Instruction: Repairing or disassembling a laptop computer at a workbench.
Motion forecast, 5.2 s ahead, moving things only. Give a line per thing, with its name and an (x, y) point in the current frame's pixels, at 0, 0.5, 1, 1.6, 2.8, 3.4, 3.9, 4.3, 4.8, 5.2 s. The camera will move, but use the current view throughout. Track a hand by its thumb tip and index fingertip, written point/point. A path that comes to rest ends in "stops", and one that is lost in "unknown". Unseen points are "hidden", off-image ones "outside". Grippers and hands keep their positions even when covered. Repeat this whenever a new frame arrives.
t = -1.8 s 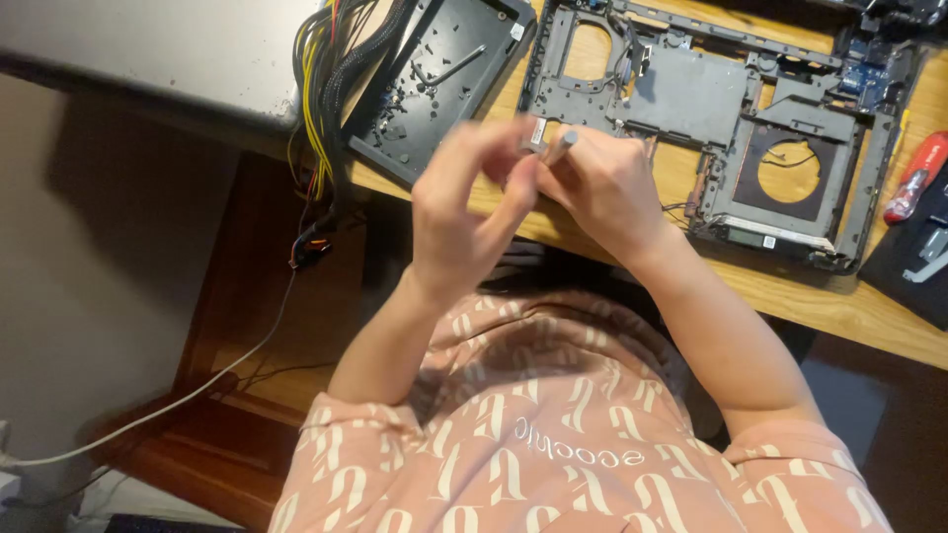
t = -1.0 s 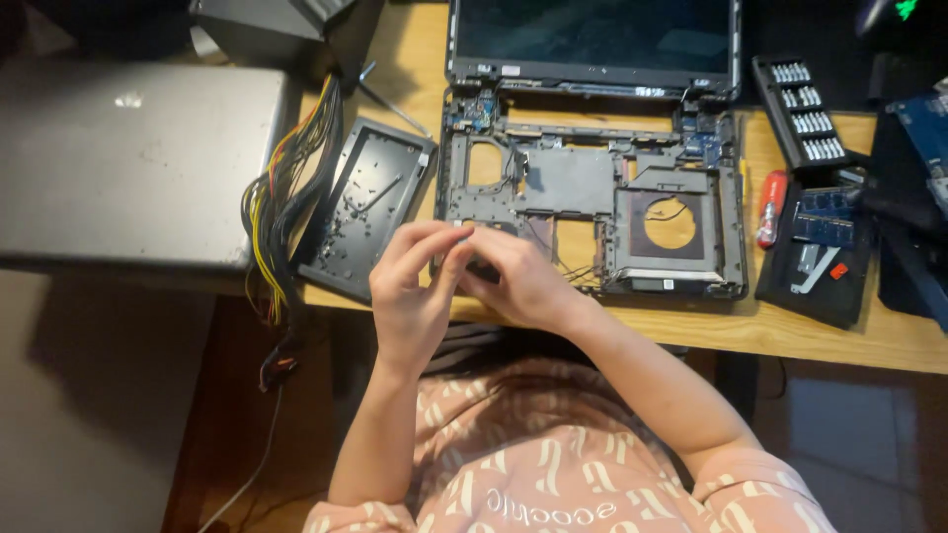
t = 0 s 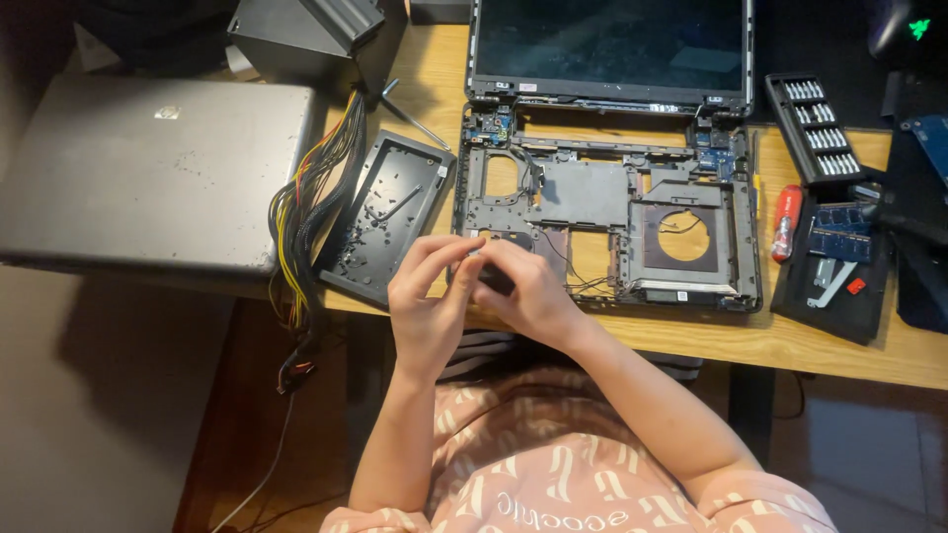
silver precision screwdriver: (477, 252) (476, 245) (479, 249) (482, 253) (560, 215) (656, 237) (641, 244) (637, 248) (643, 253) (638, 256)
left hand: (479, 259)/(476, 236) (474, 259)/(472, 237) (481, 263)/(473, 237) (482, 267)/(476, 243) (504, 286)/(469, 243) (345, 240)/(343, 233) (346, 232)/(347, 233) (348, 219)/(349, 220) (379, 229)/(374, 227) (480, 255)/(482, 247)
right hand: (471, 287)/(474, 254) (472, 277)/(477, 261) (476, 283)/(465, 255) (477, 277)/(476, 257) (563, 196)/(562, 201) (665, 236)/(655, 241) (647, 244)/(636, 242) (640, 246)/(631, 247) (650, 247)/(637, 250) (645, 253)/(629, 251)

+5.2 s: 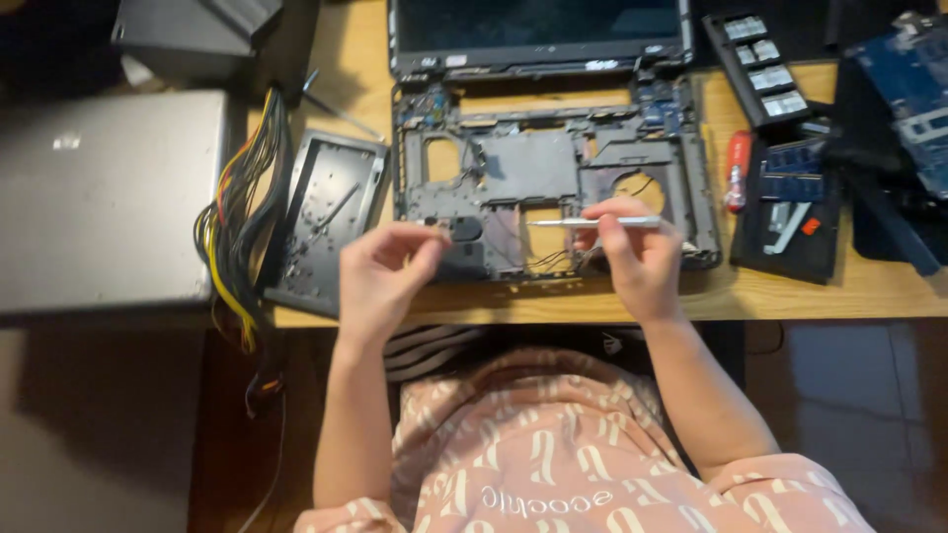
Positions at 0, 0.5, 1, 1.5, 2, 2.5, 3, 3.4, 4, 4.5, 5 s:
silver precision screwdriver: (598, 222) (606, 264) (618, 273) (644, 276) (632, 272) (772, 236) (740, 239) (730, 239) (730, 238) (726, 236) (719, 237)
tiny black screw: hidden (532, 258) (540, 268) (561, 267) (550, 269) (669, 234) (666, 251) (657, 251) (660, 250) (655, 247) (653, 247)
left hand: (437, 243)/(438, 235) (522, 267)/(526, 254) (527, 274)/(530, 260) (546, 278)/(543, 251) (560, 284)/(551, 241) (604, 302)/(629, 265) (618, 288)/(636, 247) (619, 285)/(632, 242) (613, 287)/(632, 240) (611, 280)/(627, 237) (613, 275)/(630, 236)
right hand: (605, 218)/(590, 218) (610, 263)/(598, 255) (629, 268)/(608, 264) (635, 277)/(621, 265) (641, 274)/(621, 267) (767, 226)/(749, 240) (726, 227)/(715, 237) (714, 225)/(706, 234) (717, 223)/(708, 233) (709, 221)/(705, 235) (698, 223)/(698, 236)

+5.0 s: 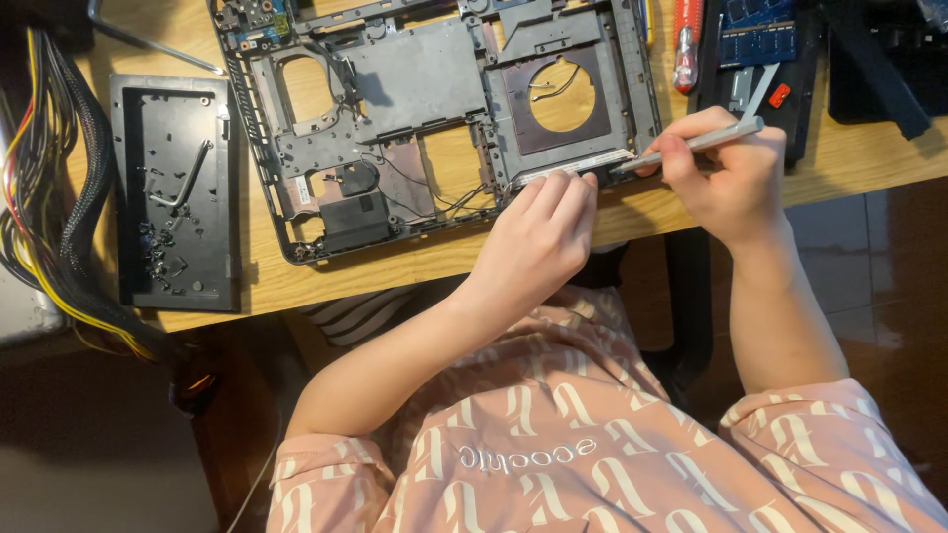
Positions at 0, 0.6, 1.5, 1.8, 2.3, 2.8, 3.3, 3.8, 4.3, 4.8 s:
silver precision screwdriver: (690, 147) (649, 144) (659, 144) (641, 136) (667, 153) (679, 157) (681, 136) (675, 149) (672, 153) (641, 162)
left hand: (569, 217)/(583, 167) (693, 159)/(681, 90) (680, 169)/(695, 122) (645, 146)/(659, 111) (569, 227)/(582, 174) (566, 229)/(571, 171) (570, 236)/(577, 176) (574, 234)/(573, 174) stops
right hand: (664, 133)/(666, 147) (618, 166)/(643, 153) (631, 160)/(649, 145) (624, 159)/(642, 144) (630, 174)/(636, 151) (649, 177)/(649, 153) (683, 155)/(670, 135) (670, 170)/(662, 148) (673, 171)/(662, 149) (650, 174)/(702, 166)

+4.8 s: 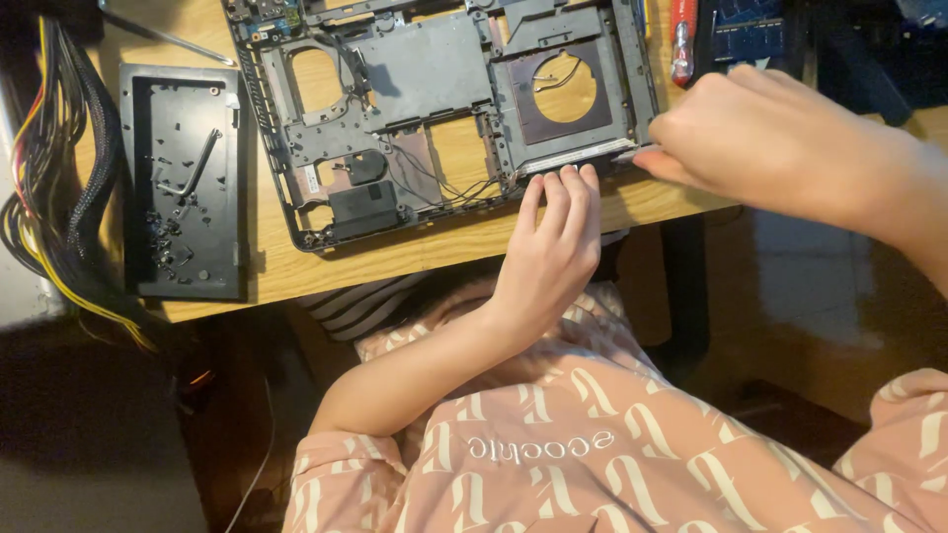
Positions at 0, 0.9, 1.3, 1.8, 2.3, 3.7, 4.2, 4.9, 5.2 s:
silver precision screwdriver: (640, 152) (621, 156) (631, 155) (634, 154) (634, 152) (573, 96) (570, 109) (564, 104) (556, 119)
left hand: (578, 229)/(578, 164) (578, 228)/(578, 164) (579, 227)/(579, 165) (580, 226)/(578, 164) (583, 226)/(583, 164) (505, 203)/(488, 191) (172, 150)/(138, 124) (132, 242)/(124, 240) (193, 269)/(182, 267)
right hand: (649, 165)/(700, 156) (629, 180)/(658, 147) (640, 181)/(667, 151) (648, 173)/(655, 135) (649, 164)/(681, 148) (575, 108)/(579, 93) (548, 125)/(546, 110) (572, 123)/(583, 120) (557, 130)/(563, 116)

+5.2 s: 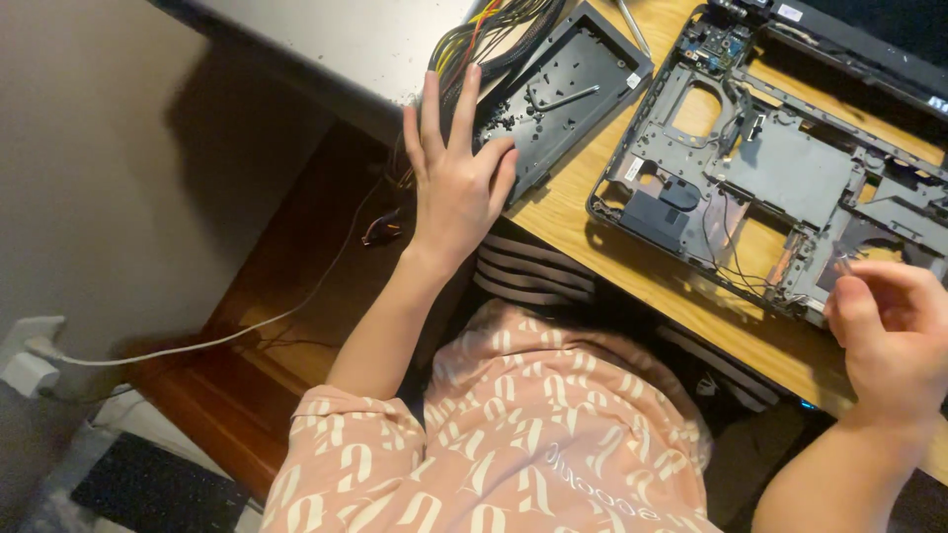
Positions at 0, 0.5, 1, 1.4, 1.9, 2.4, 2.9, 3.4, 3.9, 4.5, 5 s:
silver precision screwdriver: (850, 272) (864, 287) (861, 286) (856, 287) (855, 287) (854, 289) (838, 273) (832, 276) stops
left hand: (514, 152)/(508, 145) (520, 98)/(512, 100) (509, 90)/(521, 88) (512, 96)/(519, 99) (511, 102)/(521, 106) (504, 86)/(522, 73) (514, 212)/(510, 181) (512, 158)/(529, 137) (516, 128)/(517, 119) (518, 127)/(528, 117) (530, 124)/(526, 125)
right hand: (845, 281)/(857, 275) (834, 282)/(841, 284) (831, 283)/(836, 279) (825, 283)/(829, 277) (826, 280)/(831, 278) (826, 283)/(830, 281) (832, 284)/(838, 285) (826, 282)/(834, 286) stops

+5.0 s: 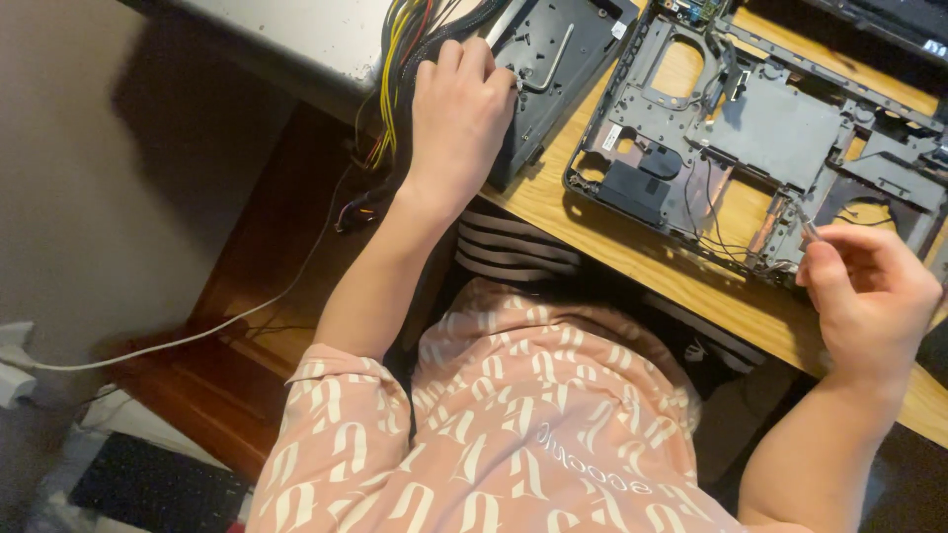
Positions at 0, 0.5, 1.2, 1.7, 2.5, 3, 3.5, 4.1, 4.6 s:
silver precision screwdriver: (821, 240) (808, 244) (811, 300) (805, 328) (791, 329) (782, 336) (812, 320) (854, 329) outside
tiny black screw: hidden hidden hidden (716, 287) (715, 288) (715, 290) (746, 276) (761, 278) (882, 287)
left hand: (507, 91)/(503, 93) (610, 152)/(617, 150) (709, 240)/(711, 246) (705, 284)/(710, 279) (700, 290)/(706, 282) (699, 294)/(708, 282) (733, 280)/(746, 259) (743, 288)/(770, 250) (772, 315)/(837, 290)
right hand: (814, 249)/(819, 248) (807, 251)/(812, 244) (840, 298)/(825, 260) (782, 324)/(764, 304) (775, 325)/(758, 306) (759, 331)/(746, 308) (796, 316)/(778, 290) (844, 332)/(822, 308) outside/(946, 325)

